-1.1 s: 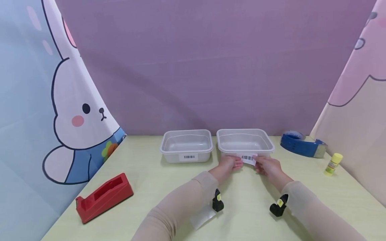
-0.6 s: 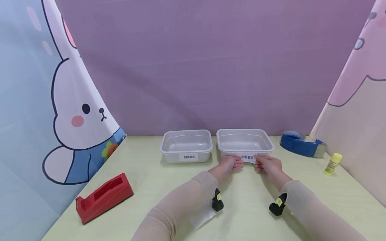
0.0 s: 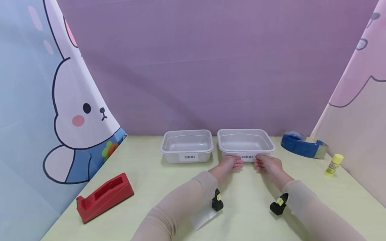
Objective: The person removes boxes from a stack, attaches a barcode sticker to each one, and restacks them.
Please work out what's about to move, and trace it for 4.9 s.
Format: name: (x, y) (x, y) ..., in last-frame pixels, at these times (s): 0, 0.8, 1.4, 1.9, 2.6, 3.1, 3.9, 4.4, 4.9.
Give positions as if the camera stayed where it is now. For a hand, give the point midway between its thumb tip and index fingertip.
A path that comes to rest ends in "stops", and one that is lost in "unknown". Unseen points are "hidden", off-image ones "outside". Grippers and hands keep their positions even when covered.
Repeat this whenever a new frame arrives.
left hand: (239, 160) (238, 161) (236, 160) (235, 161) (227, 154) (199, 137) (165, 142) (164, 144) (162, 145)
right hand: (255, 157) (251, 159) (243, 158) (252, 158) (265, 152) (274, 132) (269, 142) (271, 148) (271, 147)

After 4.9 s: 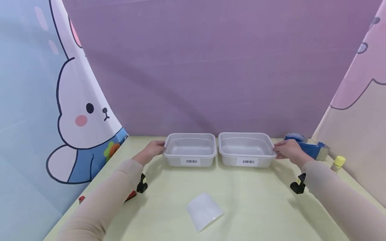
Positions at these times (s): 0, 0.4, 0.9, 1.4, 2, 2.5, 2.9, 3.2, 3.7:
white plastic box: (247, 149) (245, 138) (233, 130) (207, 125) (192, 134) (191, 139) (190, 140) (191, 141) hidden
white plastic box: (190, 150) (190, 150) (190, 150) (191, 151) (191, 156) (191, 158) (191, 158) (191, 158) hidden
barcode sticker: (249, 161) (245, 149) (233, 141) (208, 136) (192, 145) (192, 151) hidden hidden hidden
right hand: (273, 148) (272, 138) (260, 128) (234, 124) (218, 132) (216, 138) (215, 141) (215, 141) unknown

